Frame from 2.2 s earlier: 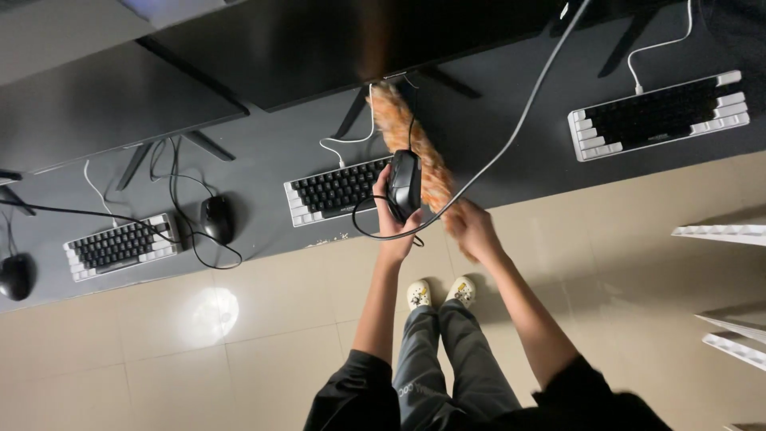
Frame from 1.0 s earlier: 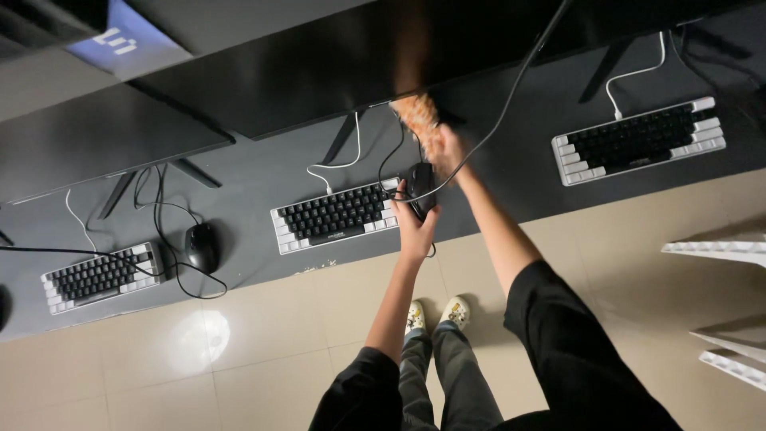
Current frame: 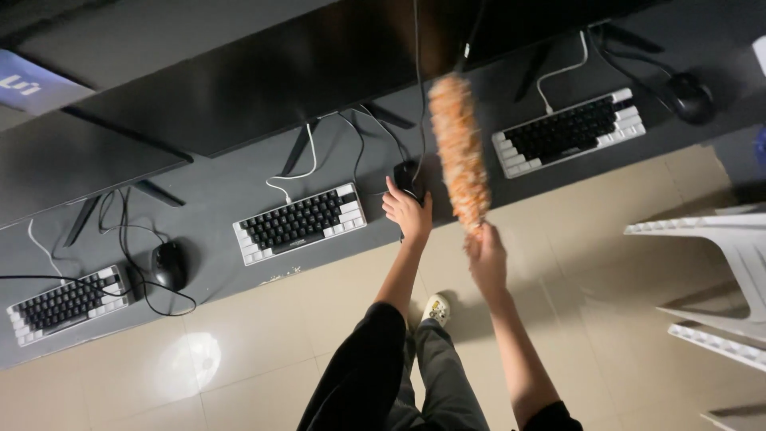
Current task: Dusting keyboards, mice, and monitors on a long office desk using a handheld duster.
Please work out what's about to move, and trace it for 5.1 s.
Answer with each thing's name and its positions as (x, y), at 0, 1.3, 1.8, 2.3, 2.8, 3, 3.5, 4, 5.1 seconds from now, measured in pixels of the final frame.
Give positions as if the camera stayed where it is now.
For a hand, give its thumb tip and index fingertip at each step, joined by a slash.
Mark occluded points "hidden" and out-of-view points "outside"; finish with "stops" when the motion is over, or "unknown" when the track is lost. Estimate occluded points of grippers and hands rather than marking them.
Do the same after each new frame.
orange and white fluffy duster: (460, 156) (489, 199) (601, 158) (631, 152) (679, 164) (667, 186) (602, 120) (526, 107) (590, 129)
black wired mouse: (408, 181) (398, 198) (405, 187) stops
black and white keyboard: (569, 132) (569, 132) (569, 132) (579, 127) (584, 125) (588, 119) (639, 98) (607, 116) (546, 123)
left hand: (430, 195)/(386, 178) (418, 228)/(384, 193) (527, 190)/(508, 146) (557, 167)/(531, 114) (570, 169)/(536, 127) (582, 164)/(527, 138) (615, 172)/(565, 127) (582, 180)/(538, 137) (548, 178)/(504, 151)
right hand: (475, 235)/(482, 222) (494, 273)/(494, 260) (620, 233)/(625, 223) (661, 228)/(659, 218) (682, 246)/(684, 236) (664, 252)/(658, 247) (603, 188)/(600, 183) (530, 171)/(530, 159) (614, 175)/(612, 172)

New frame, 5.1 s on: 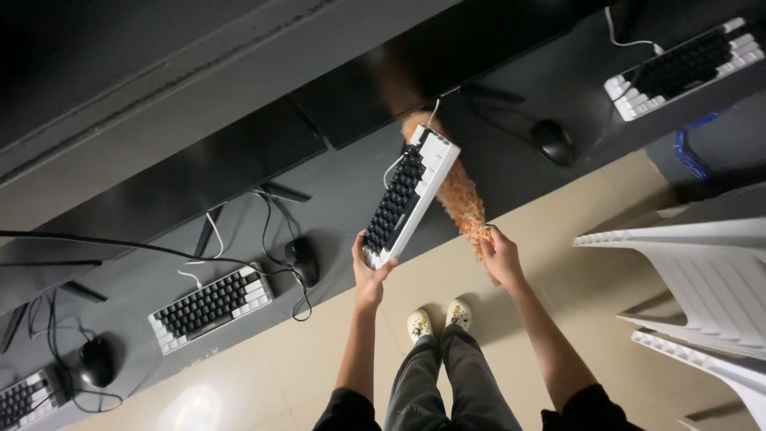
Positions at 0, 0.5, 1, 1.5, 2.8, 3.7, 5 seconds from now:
orange and white fluffy duster: (457, 192) (522, 204) (531, 240) (534, 236) (622, 172) (512, 137) (488, 108)
black and white keyboard: (407, 196) (434, 192) (442, 192) (439, 191) (436, 196) stops
black wired mouse: (553, 141) (553, 141) (553, 141) (553, 141) (537, 148) (495, 169) (504, 157)
left hand: (396, 260)/(366, 231) (413, 245)/(375, 207) (419, 236)/(388, 196) (410, 235)/(387, 191) (571, 149)/(560, 128) (542, 169)/(502, 160) (540, 152)/(498, 150)
right hand: (484, 234)/(484, 229) (528, 264)/(523, 266) (540, 307)/(539, 300) (545, 304)/(546, 294) (714, 212)/(694, 197) (566, 176)/(559, 168) (496, 111)/(496, 111)

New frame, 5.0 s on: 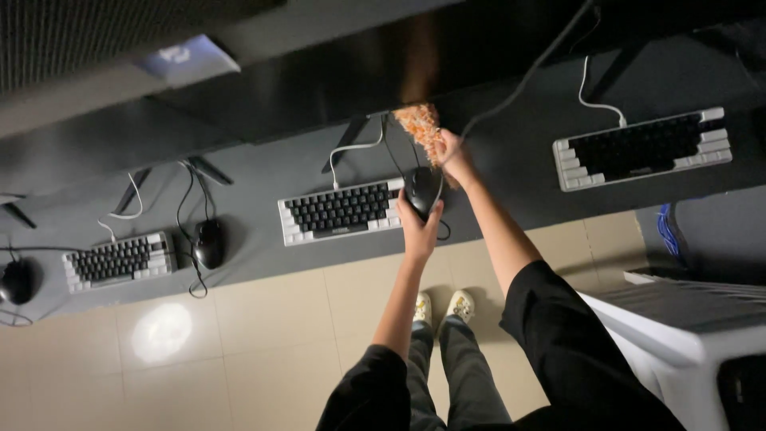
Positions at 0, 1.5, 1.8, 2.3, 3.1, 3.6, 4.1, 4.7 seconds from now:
orange and white fluffy duster: (427, 134) (503, 218) (506, 211) (545, 201) (691, 180) outside (635, 166) (608, 106)
black wired mouse: (423, 192) (446, 191) stops
black and white keyboard: (643, 148) (643, 148) (643, 148) (643, 148) (622, 154) (625, 148) (670, 137) (654, 144)
left hand: (440, 203)/(402, 187) (466, 218)/(432, 190) (467, 238)/(434, 208) (519, 273)/(523, 246) (609, 189)/(587, 129) (618, 200)/(577, 157) (664, 220)/(611, 169) (650, 226)/(601, 177)
right hand: (434, 139)/(435, 138) (526, 279)/(524, 269) (532, 287)/(526, 275) (572, 289)/(579, 276) (704, 276)/(712, 267) (756, 287)/outside (668, 240)/(666, 232) (598, 169)/(585, 164)

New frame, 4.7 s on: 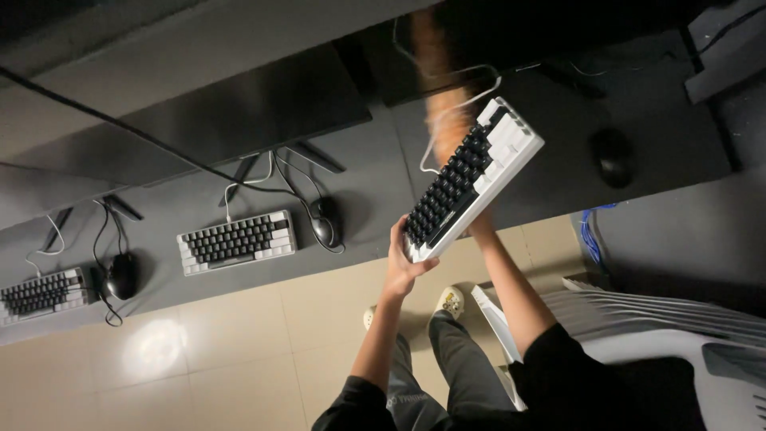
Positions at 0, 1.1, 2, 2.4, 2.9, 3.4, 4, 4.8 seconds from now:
orange and white fluffy duster: (452, 141) (507, 137) (551, 160) (576, 177) (583, 185) (658, 208) (639, 229) (602, 181)
black and white keyboard: (472, 180) (453, 188) (466, 196) (474, 184) (476, 182) (458, 180) stops
black wired mouse: (612, 157) (612, 157) (612, 157) (612, 157) (612, 157) (612, 157) (604, 157) (553, 151)
left hand: (436, 261)/(412, 215) (427, 249)/(392, 212) (430, 242)/(404, 193) (434, 224)/(418, 173) (437, 222)/(425, 169) (519, 203)/(505, 157) (617, 195)/(636, 147) (595, 179)/(577, 125)
right hand: (448, 199)/(443, 194) (522, 180)/(527, 172) (564, 231)/(571, 221) (584, 253)/(586, 239) (589, 265)/(589, 251) (627, 280)/(625, 272) (626, 301)/(635, 291) (619, 271)/(631, 260)

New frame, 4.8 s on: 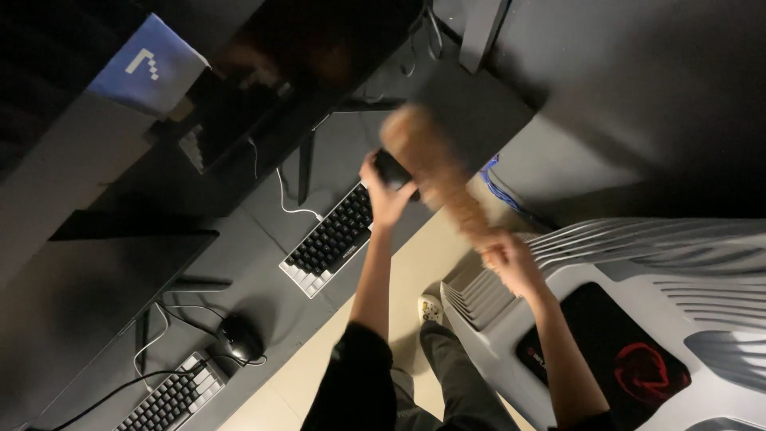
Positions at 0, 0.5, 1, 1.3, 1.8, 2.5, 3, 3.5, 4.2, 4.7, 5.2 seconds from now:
orange and white fluffy duster: (439, 177) (390, 130) (393, 90) (364, 106) (424, 78) (450, 184) (493, 227) (431, 323) outside outside outside
black wired mouse: (393, 170) (367, 197) (381, 180) (390, 164) (409, 159) (410, 158) (411, 169) (411, 169) (411, 169) (411, 169) hidden
left hand: (425, 186)/(382, 151) (393, 203)/(342, 176) (397, 181)/(364, 157) (406, 167)/(376, 144) (433, 168)/(401, 140) (440, 173)/(394, 149) (420, 287)/(405, 261) (396, 342)/(386, 316) outside/(423, 414) outside outside
right hand: (494, 246)/(499, 230) (409, 179)/(410, 177) (397, 100)/(398, 102) (388, 101)/(389, 118) (436, 133)/(435, 114) (487, 248)/(491, 239) (486, 272)/(487, 269) (440, 341)/(430, 343) outside outside outside

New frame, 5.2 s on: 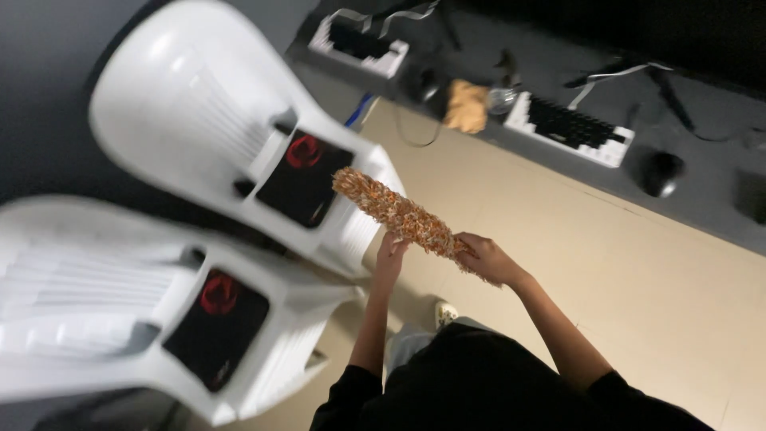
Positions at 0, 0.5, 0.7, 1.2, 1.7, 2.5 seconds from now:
orange and white fluffy duster: (407, 219) (520, 204) (567, 237) (683, 380) outside outside
left hand: (406, 242)/(401, 228) (486, 224)/(492, 216) (514, 240)/(523, 235) (636, 349)/(645, 349) (726, 408)/(732, 405) outside
right hand: (457, 252)/(452, 243) (535, 265)/(538, 253) (554, 297)/(561, 289) (631, 420)/(638, 415) outside outside

